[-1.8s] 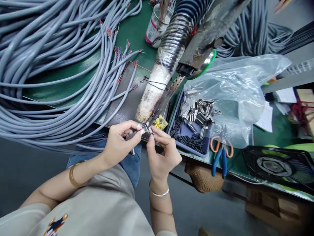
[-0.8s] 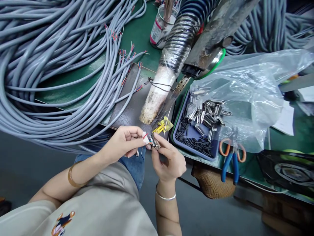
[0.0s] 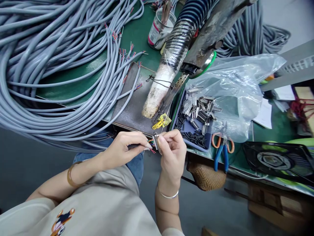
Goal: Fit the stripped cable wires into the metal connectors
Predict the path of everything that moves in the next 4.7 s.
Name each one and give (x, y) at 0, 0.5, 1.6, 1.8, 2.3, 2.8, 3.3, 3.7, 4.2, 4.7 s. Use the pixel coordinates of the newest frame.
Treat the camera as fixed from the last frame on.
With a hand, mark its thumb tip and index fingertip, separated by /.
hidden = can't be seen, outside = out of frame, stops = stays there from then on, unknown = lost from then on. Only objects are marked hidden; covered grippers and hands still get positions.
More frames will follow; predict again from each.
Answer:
metal D-sub connector: (156, 142) (156, 139) (151, 134) (152, 134) (151, 131) (154, 126) (155, 123) (154, 125) (153, 126) (154, 123)
grey cable with coloured wires: (144, 144) (141, 139) (139, 139) (139, 138) (139, 134) (141, 128) (142, 126) (141, 128) (142, 130) (142, 127)
thin solder wire: (162, 126) (164, 126) (165, 130) (166, 132) (166, 127) (166, 121) (165, 116) (166, 117) (166, 120) (166, 117)
left hand: (149, 146)/(152, 152) (151, 146)/(146, 142) (151, 145)/(144, 142) (151, 145)/(143, 141) (149, 138)/(142, 138) (150, 129)/(145, 130) (148, 127)/(147, 129) (149, 130)/(146, 128) (147, 131)/(147, 133) (147, 126)/(148, 130)
right hand: (160, 136)/(162, 142) (158, 135)/(160, 141) (151, 144)/(148, 143) (159, 142)/(158, 144) (155, 140)/(156, 142) (155, 135)/(157, 139) (155, 131)/(157, 134) (154, 133)/(156, 136) (154, 134)/(155, 138) (155, 131)/(155, 134)

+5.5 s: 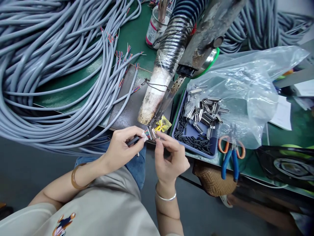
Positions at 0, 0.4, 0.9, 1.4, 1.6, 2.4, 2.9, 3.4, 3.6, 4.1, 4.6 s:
metal D-sub connector: (152, 134) (156, 143) (148, 146) (148, 141) (150, 146) (148, 210) (150, 145) (151, 139) (151, 138) (151, 144) (151, 144)
grey cable with coloured wires: (139, 137) (139, 146) (132, 154) (132, 152) (133, 153) (134, 195) (137, 148) (137, 145) (137, 145) (136, 149) (138, 152)
thin solder wire: (162, 125) (168, 132) (165, 136) (162, 143) (161, 139) (190, 119) (181, 121) (164, 134) (163, 134) (167, 131) (166, 134)
small black sleeve: hidden hidden hidden hidden hidden (206, 141) (220, 152) (153, 150) (148, 148) hidden hidden
left hand: (144, 138)/(145, 141) (142, 150)/(144, 144) (138, 158)/(137, 156) (135, 156)/(137, 150) (136, 160)/(139, 154) (138, 198)/(132, 198) (143, 153)/(136, 150) (143, 149)/(138, 147) (143, 150)/(137, 148) (142, 154)/(139, 147) (142, 153)/(145, 158)
right hand: (156, 142)/(158, 142) (159, 147)/(159, 151) (158, 151)/(159, 152) (138, 155)/(139, 160) (147, 156)/(142, 163) (193, 132)/(195, 138) (208, 142)/(209, 145) (155, 151)/(151, 151) (151, 151)/(148, 153) (157, 148)/(157, 141) (153, 149)/(150, 142)

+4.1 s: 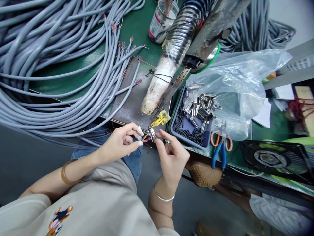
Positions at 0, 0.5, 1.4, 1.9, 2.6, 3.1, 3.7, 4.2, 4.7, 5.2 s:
metal D-sub connector: (152, 134) (152, 135) (150, 132) (151, 129) (153, 122) (156, 120) (154, 120) (153, 121) (152, 123) (150, 123)
grey cable with coloured wires: (138, 139) (140, 141) (138, 137) (138, 133) (141, 126) (142, 123) (142, 124) (142, 125) (139, 129) (139, 128)
thin solder wire: (168, 123) (167, 125) (168, 137) (163, 122) (164, 117) (166, 115) (165, 114) (164, 116) (167, 128) (164, 119)
left hand: (144, 144)/(141, 137) (144, 142)/(147, 147) (145, 140)/(141, 142) (147, 136)/(142, 137) (144, 124)/(145, 128) (146, 120)/(147, 125) (145, 122)/(147, 127) (144, 124)/(148, 126) (144, 129)/(145, 133) (142, 128)/(144, 132)
right hand: (158, 139)/(158, 133) (154, 139)/(151, 134) (163, 151)/(159, 147) (154, 140)/(154, 140) (153, 130)/(156, 135) (154, 127)/(156, 131) (153, 127)/(154, 131) (155, 128)/(155, 130) (153, 135)/(150, 130) (157, 135)/(158, 133)

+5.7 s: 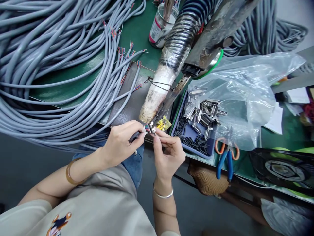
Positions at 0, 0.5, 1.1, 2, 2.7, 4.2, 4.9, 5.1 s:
metal D-sub connector: (152, 128) (155, 126) (154, 126) (150, 130) (149, 130) (150, 135) (150, 135) (151, 129)
thin solder wire: (163, 125) hidden hidden (163, 127) (163, 125) (163, 132) (165, 132) (162, 126)
left hand: (142, 131)/(144, 136) (144, 128)/(146, 133) (143, 127)/(145, 132) (143, 136)/(149, 136) (142, 133)/(144, 137) (146, 142)/(144, 137) (147, 140)/(144, 141) (147, 133)/(144, 135)
right hand: (153, 137)/(156, 141) (154, 134)/(156, 138) (154, 133)/(153, 136) (153, 137)/(154, 141) (153, 140)/(154, 141) (151, 144)/(151, 147) (154, 145)/(156, 146) (151, 139)/(152, 142)

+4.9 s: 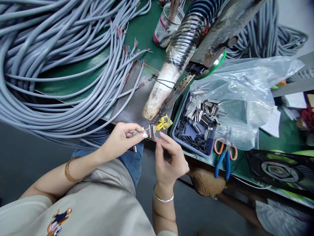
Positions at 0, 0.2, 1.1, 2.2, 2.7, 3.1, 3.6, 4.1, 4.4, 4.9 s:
metal D-sub connector: (153, 132) (153, 126) (155, 125) (155, 139) (156, 143) (155, 142) (150, 149) (149, 150) (153, 145) (154, 140)
grey cable with coloured wires: (139, 133) (139, 127) (140, 127) (139, 141) (138, 147) (138, 149) (133, 155) (131, 157) (136, 150) (137, 144)
thin solder wire: (167, 129) (164, 124) hidden (167, 132) (167, 134) (166, 129) (166, 139) (169, 141) (168, 134) (165, 125)
left hand: (149, 136)/(146, 138) (150, 130)/(146, 131) (152, 126)/(147, 133) (143, 144)/(139, 149) (142, 149)/(143, 151) (142, 154)/(142, 154) (142, 165)/(135, 163) (137, 165)/(136, 158) (142, 157)/(141, 152) (142, 149)/(142, 148)
right hand: (155, 141)/(158, 142) (153, 136)/(154, 138) (156, 132)/(157, 135) (167, 144)/(169, 147) (160, 146)/(161, 151) (160, 151)/(162, 157) (155, 158)/(157, 165) (154, 160)/(156, 166) (156, 154)/(158, 159) (154, 151)/(158, 156)

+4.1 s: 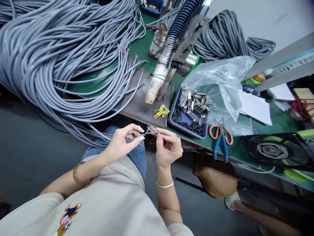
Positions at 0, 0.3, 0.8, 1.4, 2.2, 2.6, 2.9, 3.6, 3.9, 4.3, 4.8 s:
metal D-sub connector: (153, 130) (156, 126) (156, 124) (138, 131) (138, 131) (138, 131) (138, 131) hidden hidden hidden hidden
grey cable with coloured wires: (139, 136) (142, 131) (143, 129) (129, 135) (129, 135) (129, 135) (129, 135) hidden hidden hidden hidden
grey cable with coloured wires: (132, 99) (132, 99) (132, 99) (132, 99) (132, 99) (132, 99) (139, 114) (141, 124) (144, 126) (143, 126) (139, 123)
bundle of grey cables: (102, 105) (102, 105) (102, 105) (106, 104) (94, 106) (101, 107) (105, 104) stops
thin solder wire: (167, 118) (166, 115) (164, 110) (189, 118) (184, 111) (183, 112) (181, 112) (166, 112) stops
left hand: (144, 138)/(143, 135) (147, 132)/(147, 130) (147, 129)/(147, 129) (122, 109)/(115, 83) (95, 110)/(91, 92) (111, 109)/(112, 100) (139, 113)/(139, 114) (151, 122)/(145, 122) (152, 126)/(148, 125) (150, 123)/(148, 123) (146, 115)/(142, 126)
right hand: (157, 135)/(159, 138) (158, 132)/(160, 134) (157, 131)/(160, 133) (200, 155)/(188, 153) (185, 133)/(185, 123) (183, 129)/(179, 121) (181, 129)/(178, 121) (160, 122)/(157, 121) (152, 122)/(150, 122) (154, 123)/(153, 126) (165, 121)/(161, 121)

